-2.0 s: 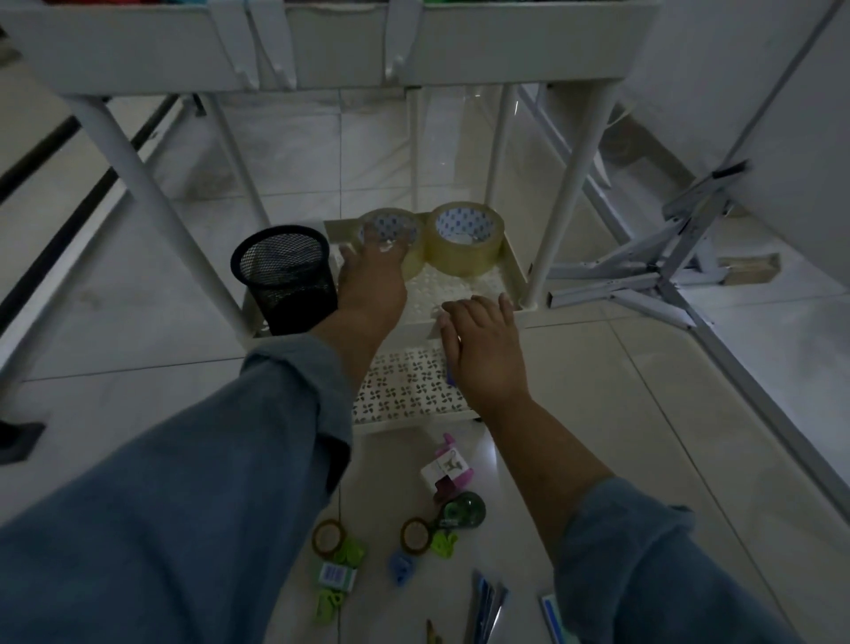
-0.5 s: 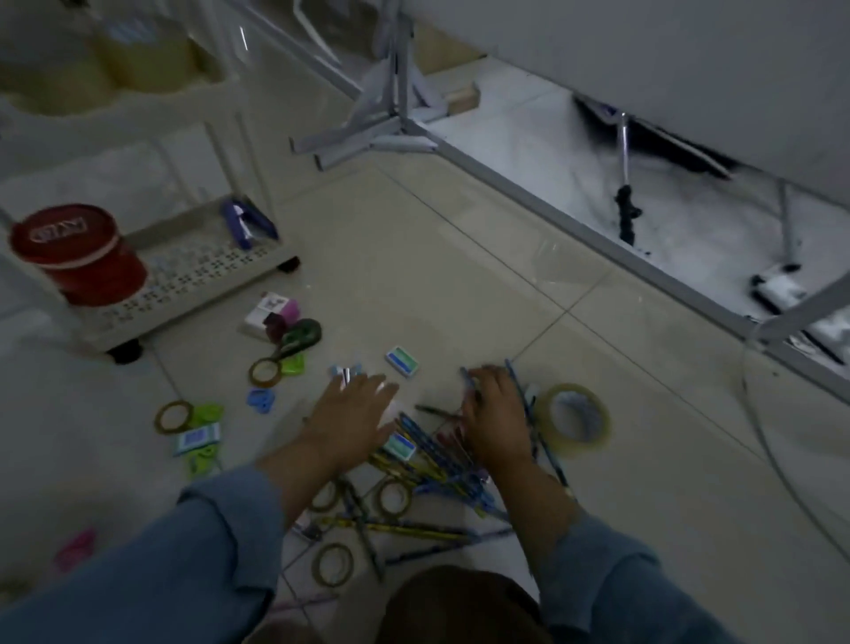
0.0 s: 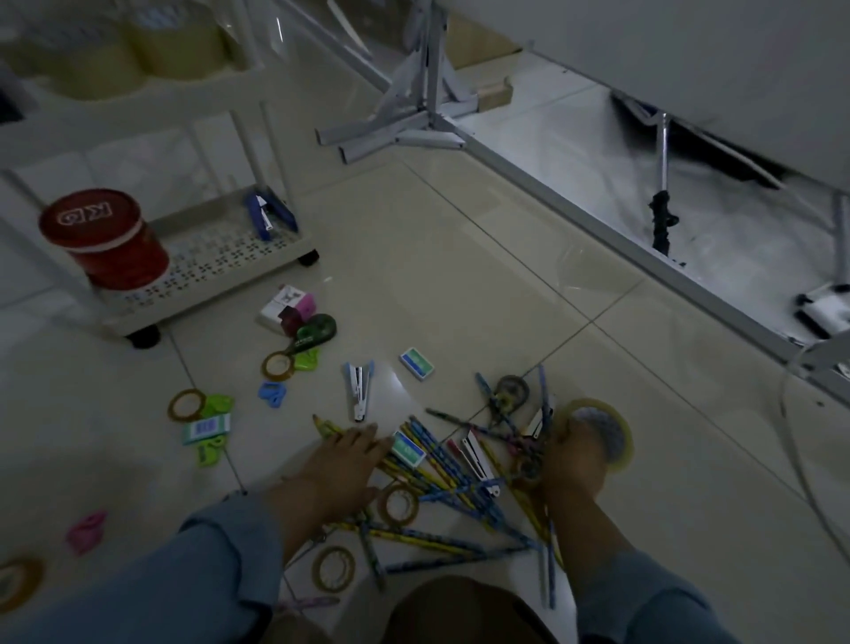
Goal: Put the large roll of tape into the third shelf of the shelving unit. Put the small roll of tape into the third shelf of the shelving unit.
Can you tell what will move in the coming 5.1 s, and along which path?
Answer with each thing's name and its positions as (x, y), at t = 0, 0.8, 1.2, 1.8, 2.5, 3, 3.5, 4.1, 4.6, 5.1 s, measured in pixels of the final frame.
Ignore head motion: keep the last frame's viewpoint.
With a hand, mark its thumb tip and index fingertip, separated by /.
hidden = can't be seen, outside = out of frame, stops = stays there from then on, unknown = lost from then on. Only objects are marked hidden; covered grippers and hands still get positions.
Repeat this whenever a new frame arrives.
large clear tape roll: (596, 434) (244, 127) outside (106, 7) (127, 13) stops
small amber tape roll: (187, 405) (187, 405) (187, 405) hidden hidden (174, 436) (206, 523) (180, 451) (155, 379) (73, 52)
small amber tape roll: (278, 365) (278, 365) (278, 365) (278, 365) (277, 369) (276, 373) (318, 462) (323, 489) (264, 329) (165, 29)
small amber tape roll: (210, 530) (210, 530) (210, 530) (210, 530) (210, 530) (210, 530) (213, 532) (194, 453) (176, 376) (94, 59)
small amber tape roll: (398, 503) (398, 503) (398, 503) (398, 503) (398, 503) (398, 503) (398, 503) (362, 480) (295, 331) (188, 49)
left hand: (380, 485)/(393, 427) (125, 183)/(80, 120) (117, 123)/(73, 69) (123, 124)/(89, 89) (183, 414)/(197, 365) (188, 447)/(173, 417) (198, 558)/(222, 503) (209, 539)/(220, 495) (176, 395)/(169, 351) (113, 71)/(89, 48)
right hand: (564, 433)/(557, 445) (260, 180)/(243, 148) outside outside (276, 363)/(245, 346) (273, 388)/(265, 355) (306, 487)/(289, 452) (310, 513)/(296, 488) (237, 347)/(244, 308) (128, 38)/outside

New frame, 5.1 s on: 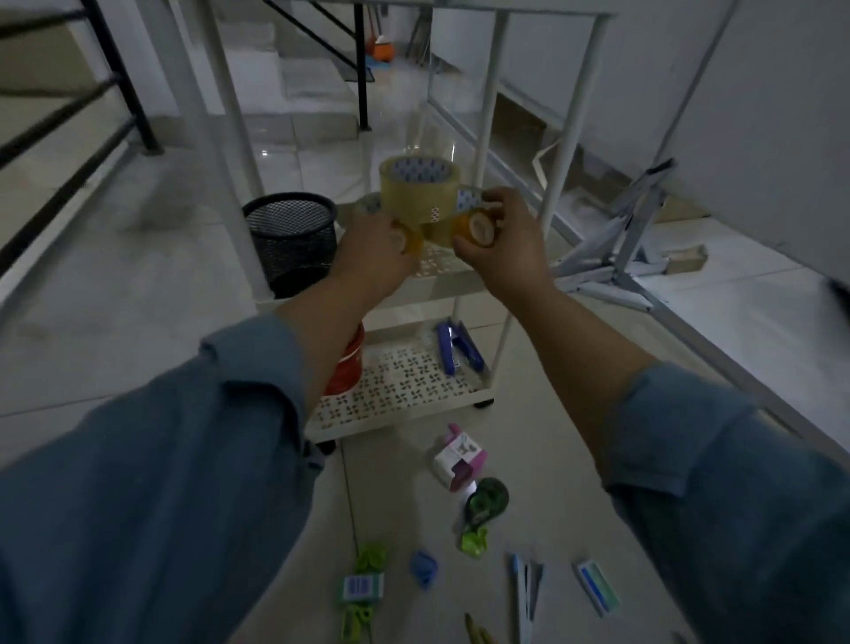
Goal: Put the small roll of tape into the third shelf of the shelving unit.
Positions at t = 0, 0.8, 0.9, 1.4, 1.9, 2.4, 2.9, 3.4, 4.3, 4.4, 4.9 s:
small amber tape roll: (402, 238) (411, 257) stops
small amber tape roll: (479, 228) (453, 251) stops
small amber tape roll: (412, 242) (412, 267) (414, 267) (417, 267) (417, 267) (410, 270) stops
small amber tape roll: (469, 228) (449, 263) stops
small amber tape roll: hidden hidden hidden hidden hidden hidden hidden outside (383, 536) (394, 459) (410, 257)
small amber tape roll: outside outside outside outside outside outside outside outside (479, 542) (487, 466) (484, 342)
left hand: (428, 257)/(409, 230) (416, 265)/(380, 230) (418, 264)/(383, 235) (419, 265)/(390, 248) (398, 264)/(388, 250) (354, 391)/(360, 372) outside outside/(202, 637) (402, 548)/(396, 493) (410, 467)/(401, 415) (431, 261)/(423, 250)
right hand: (453, 236)/(481, 197) (449, 259)/(465, 240) (446, 260)/(463, 241) (447, 249)/(468, 230) (459, 241)/(472, 231) (428, 403)/(422, 396) outside outside (458, 571)/(453, 540) (473, 474)/(472, 444) (450, 246)/(451, 235)

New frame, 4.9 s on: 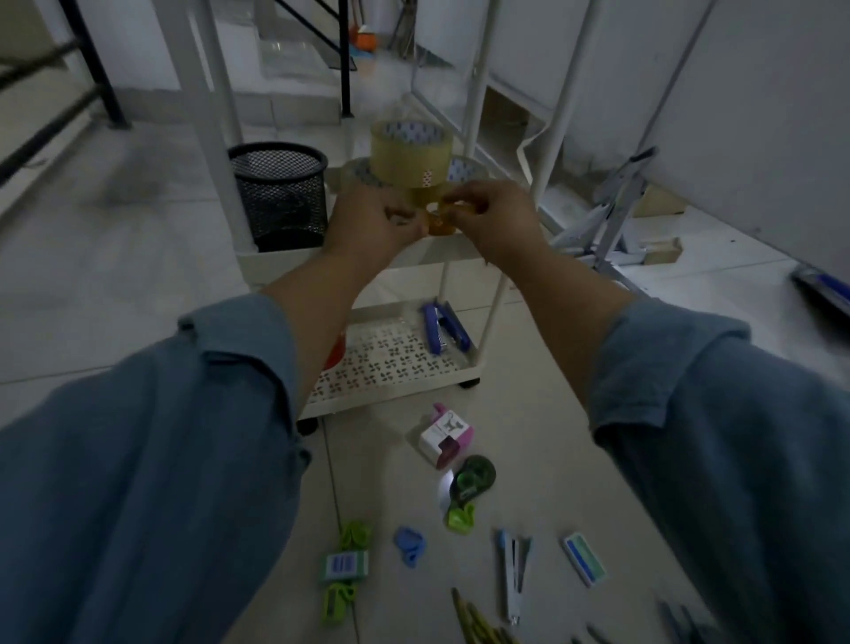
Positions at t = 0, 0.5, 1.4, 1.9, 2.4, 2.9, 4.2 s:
small amber tape roll: (402, 216) hidden hidden hidden hidden (359, 229) (359, 229)
small amber tape roll: (477, 307) (474, 210) (474, 216) stops
left hand: (424, 221)/(416, 211) (350, 204)/(356, 208) (399, 207)/(396, 213) (421, 222)/(417, 211) (423, 216)/(414, 207) (506, 463)/(508, 445) outside
right hand: (445, 207)/(445, 197) (466, 204)/(463, 197) (471, 208)/(471, 207) (469, 250)/(475, 211) (466, 262)/(482, 214) (560, 514)/(543, 489) outside

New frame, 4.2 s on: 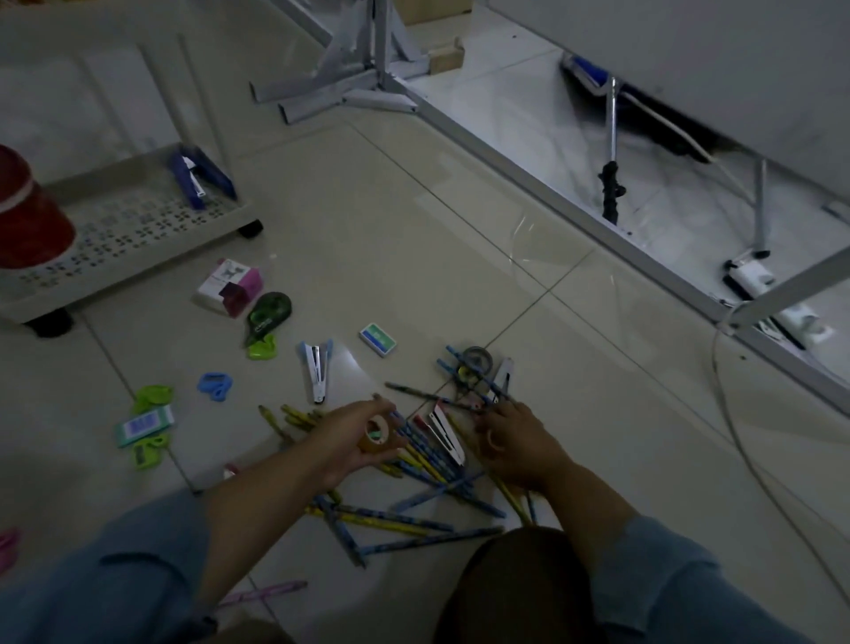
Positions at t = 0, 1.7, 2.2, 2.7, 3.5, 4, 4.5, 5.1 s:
small amber tape roll: (379, 432) hidden hidden hidden outside stops
small amber tape roll: (494, 438) outside outside stops
small amber tape roll: hidden hidden hidden hidden (480, 438) (480, 438) (483, 461) (476, 438)
left hand: (392, 403)/(401, 416) outside unknown
right hand: (481, 440)/(476, 422) outside outside outside (442, 290)/(432, 275) (538, 466)/(532, 454) (519, 506)/(510, 471) (514, 480)/(519, 453)

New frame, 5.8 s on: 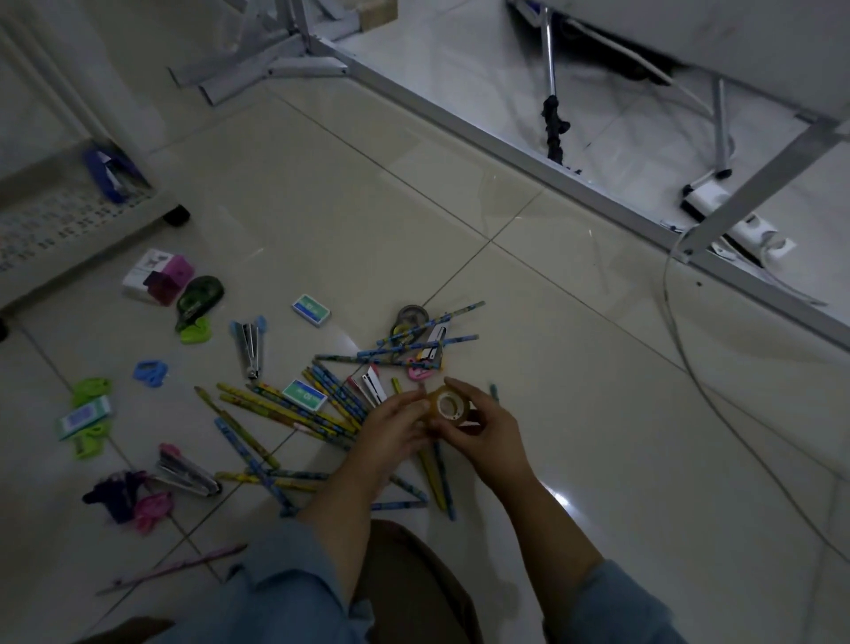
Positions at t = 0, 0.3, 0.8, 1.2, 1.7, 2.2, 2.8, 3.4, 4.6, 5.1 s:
small amber tape roll: (436, 409) (429, 409) (424, 409) (414, 403) (231, 258) outside outside outside hidden hidden
small amber tape roll: (452, 405) (487, 450) (470, 406) (430, 399) (251, 245) outside outside outside outside outside
left hand: (433, 405)/(433, 395) (425, 408)/(421, 397) (419, 403)/(413, 396) (408, 388)/(413, 389) (238, 221)/(239, 237) outside outside outside outside outside
right hand: (434, 423)/(443, 381) (487, 415)/(489, 385) (459, 414)/(467, 388) (423, 412)/(418, 376) (234, 267)/(250, 222) outside outside outside outside outside

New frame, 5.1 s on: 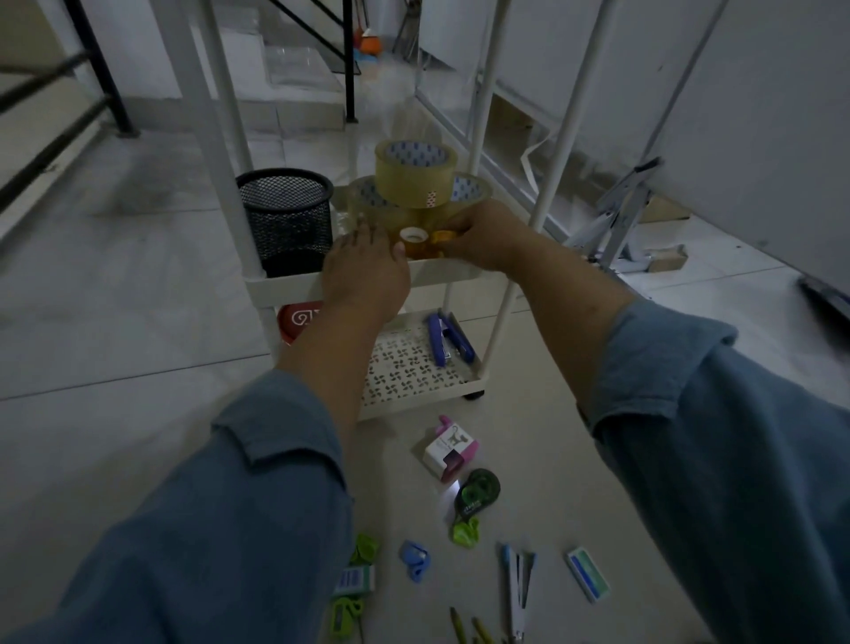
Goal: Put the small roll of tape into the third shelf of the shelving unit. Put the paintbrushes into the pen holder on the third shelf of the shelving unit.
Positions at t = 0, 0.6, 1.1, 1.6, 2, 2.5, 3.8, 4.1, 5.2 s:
left hand: (393, 241)/(372, 229) (394, 243)/(376, 234) (397, 244)/(385, 222) (416, 562)/(419, 516) outside outside outside outside outside
right hand: (419, 244)/(423, 227) (447, 221)/(458, 224) (465, 227)/(457, 231) (480, 522)/(463, 514) outside outside outside outside outside

